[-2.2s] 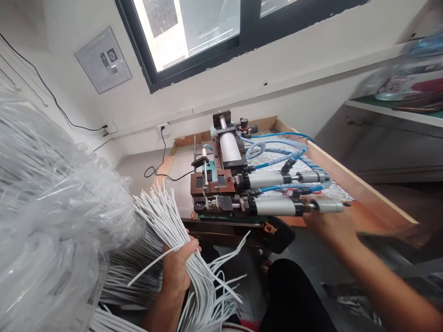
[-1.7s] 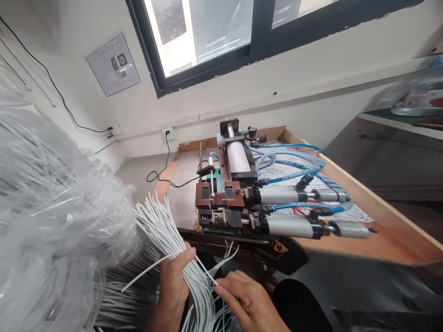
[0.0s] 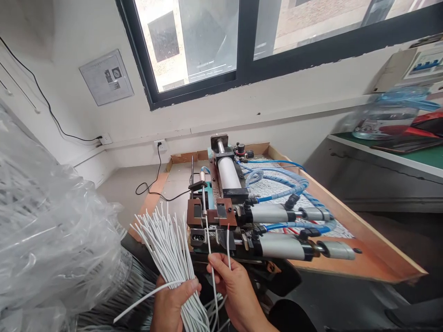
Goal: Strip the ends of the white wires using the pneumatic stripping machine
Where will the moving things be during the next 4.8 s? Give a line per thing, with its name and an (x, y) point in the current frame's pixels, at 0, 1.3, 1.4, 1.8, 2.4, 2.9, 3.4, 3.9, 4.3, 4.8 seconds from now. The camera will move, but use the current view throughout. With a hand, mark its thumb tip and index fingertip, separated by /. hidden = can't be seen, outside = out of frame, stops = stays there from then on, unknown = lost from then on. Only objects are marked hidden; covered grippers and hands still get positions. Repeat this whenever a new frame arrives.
small bunch of white wires: (220, 258) (226, 258) (223, 256) (228, 262) (221, 257) (230, 257) (229, 264) (229, 251) (228, 259) (233, 251)
left hand: (195, 279)/(191, 276) (196, 277)/(191, 274) (196, 278)/(191, 274) (200, 283)/(194, 275) (200, 282)/(195, 278) (198, 283)/(192, 275) (198, 280)/(194, 275) (195, 275)/(190, 272) (204, 283)/(196, 280) (199, 280)/(193, 275)
right hand: (209, 253)/(211, 267) (208, 250)/(211, 265) (207, 250)/(209, 262) (206, 257)/(205, 261) (201, 253)/(196, 261) (208, 253)/(204, 261) (203, 264)/(200, 273) (206, 246)/(203, 254) (205, 259)/(202, 265) (210, 250)/(207, 258)

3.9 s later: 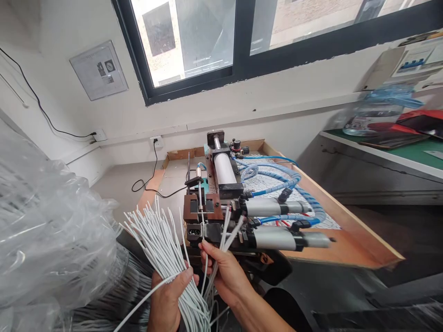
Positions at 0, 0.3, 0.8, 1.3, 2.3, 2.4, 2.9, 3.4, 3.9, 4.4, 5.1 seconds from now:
large bundle of white wires: (171, 262) (175, 262) (172, 263) (172, 265) (172, 267) (170, 266) (170, 264) (173, 267) (173, 264) (171, 264) (158, 278)
small bunch of white wires: (224, 244) (223, 252) (227, 244) (230, 255) (224, 259) (232, 259) (233, 253) (225, 257) (229, 247) (240, 269) outside
left hand: (191, 269)/(186, 266) (199, 276)/(192, 273) (195, 273)/(189, 269) (196, 275)/(191, 272) (198, 278)/(192, 268) (195, 276)/(190, 270) (194, 270)/(185, 263) (197, 276)/(191, 271) (195, 274)/(190, 267) (190, 271)/(187, 266) (183, 284)/(180, 282)
right hand: (202, 241)/(199, 248) (200, 253)/(198, 258) (205, 244)/(203, 252) (204, 254)/(201, 262) (198, 265)/(198, 272) (205, 256)/(203, 264) (207, 253)/(208, 263) (203, 256)/(200, 264) (206, 247)/(207, 254) (214, 274)/(210, 280) outside

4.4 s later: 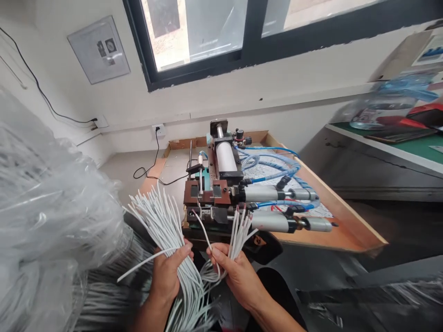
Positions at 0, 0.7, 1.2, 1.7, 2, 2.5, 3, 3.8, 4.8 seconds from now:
large bundle of white wires: (172, 240) (161, 251) (168, 238) (170, 237) (173, 240) (177, 248) (182, 249) (167, 238) (174, 234)
small bunch of white wires: (235, 245) (270, 306) (230, 230) (229, 228) (234, 251) (235, 287) hidden hidden hidden
left hand: (190, 246)/(187, 242) (184, 255)/(181, 254) (186, 241)/(182, 240) (189, 241)/(184, 238) (193, 247)/(189, 242) (196, 257)/(190, 251) (200, 261)/(196, 253) (186, 240)/(181, 237) (197, 242)/(192, 234)
right hand: (211, 248)/(207, 254) (236, 309)/(230, 317) (207, 227)/(204, 234) (205, 227)/(203, 233) (208, 256)/(206, 266) (218, 296)/(215, 298) (233, 265)/(229, 265) (205, 227)/(200, 235) (198, 226)/(193, 236)

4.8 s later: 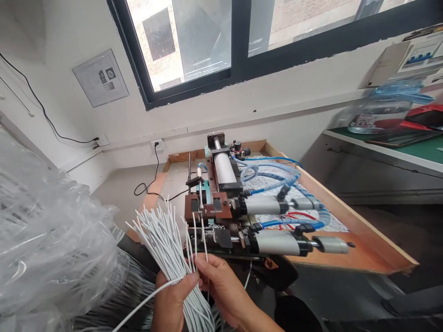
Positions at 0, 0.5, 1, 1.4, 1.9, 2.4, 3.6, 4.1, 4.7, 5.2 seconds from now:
large bundle of white wires: (173, 264) (173, 264) (172, 265) (172, 264) (176, 267) (174, 266) (176, 268) (171, 267) (170, 272) (175, 274)
small bunch of white wires: (205, 249) (218, 255) (227, 259) (226, 253) (220, 259) (223, 254) (221, 260) (240, 290) (217, 281) hidden
left hand: (198, 273)/(193, 262) (195, 273)/(188, 268) (196, 274)/(190, 268) (194, 273)/(186, 268) (200, 281)/(194, 270) (196, 274)/(190, 270) (199, 282)/(196, 273) (193, 276)/(188, 274) (194, 283)/(186, 278) (199, 285)/(192, 274)
right hand: (198, 254)/(194, 266) (203, 254)/(201, 265) (203, 257)/(201, 262) (203, 252)/(207, 263) (197, 262)/(196, 271) (200, 254)/(201, 265) (198, 263)/(197, 273) (211, 291)/(207, 294) (213, 299)/(215, 309) (200, 266)/(195, 278)

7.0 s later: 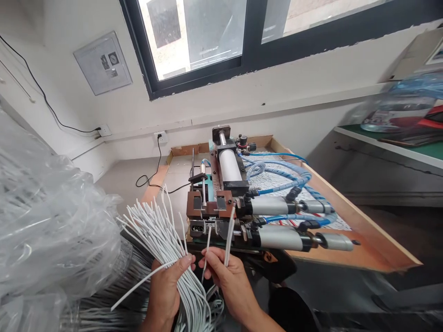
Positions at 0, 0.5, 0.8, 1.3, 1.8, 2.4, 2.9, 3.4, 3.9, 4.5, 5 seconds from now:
large bundle of white wires: (171, 254) (170, 245) (171, 243) (177, 252) (175, 251) (177, 254) (170, 252) (175, 251) stops
small bunch of white wires: (226, 254) (228, 249) (231, 245) (227, 251) (230, 244) (230, 251) (224, 246) (223, 260) (233, 251) (225, 248) (229, 248)
left hand: (191, 256)/(189, 255) (191, 247)/(184, 241) (192, 244)/(184, 240) (199, 257)/(194, 252) (196, 256)/(190, 250) (198, 260)/(193, 255) (192, 254)/(188, 250) (195, 256)/(190, 251) (192, 256)/(188, 251) (195, 259)/(190, 253) (196, 261)/(190, 255)
right hand: (205, 253)/(199, 256) (206, 248)/(205, 249) (208, 241)/(208, 242) (203, 247)/(199, 255) (207, 237)/(206, 244) (206, 246)/(205, 250) (201, 248)/(197, 254) (200, 263)/(199, 269) (209, 247)/(210, 257) (204, 246)/(200, 252) (209, 240)/(205, 241)

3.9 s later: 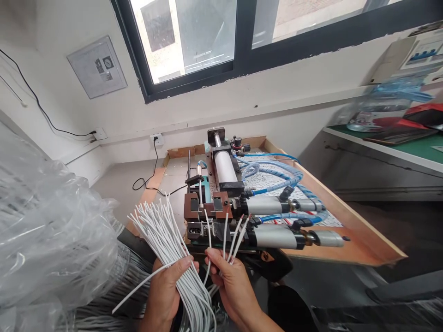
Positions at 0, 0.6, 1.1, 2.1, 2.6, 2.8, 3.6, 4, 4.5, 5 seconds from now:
large bundle of white wires: (173, 254) (172, 256) (172, 257) (175, 259) (176, 263) (181, 267) (166, 265) (171, 271) (173, 275) (176, 273)
small bunch of white wires: (230, 252) (223, 248) (226, 248) (225, 249) (216, 256) (213, 264) (228, 254) (217, 248) (233, 269) (218, 265)
left hand: (190, 258)/(186, 253) (193, 261)/(188, 256) (194, 263)/(188, 258) (190, 269)/(186, 259) (198, 276)/(193, 269) (204, 282)/(200, 266) (186, 266)/(179, 260) (194, 274)/(188, 272) (194, 276)/(189, 276) (200, 280)/(196, 275)
right hand: (207, 249)/(208, 259) (201, 247)/(198, 254) (206, 241)/(203, 243) (205, 241)/(203, 248) (192, 261)/(192, 265) (192, 265)/(195, 271) (207, 249)/(201, 252) (199, 248)/(195, 254) (206, 266)/(209, 283) (197, 265)/(197, 276)

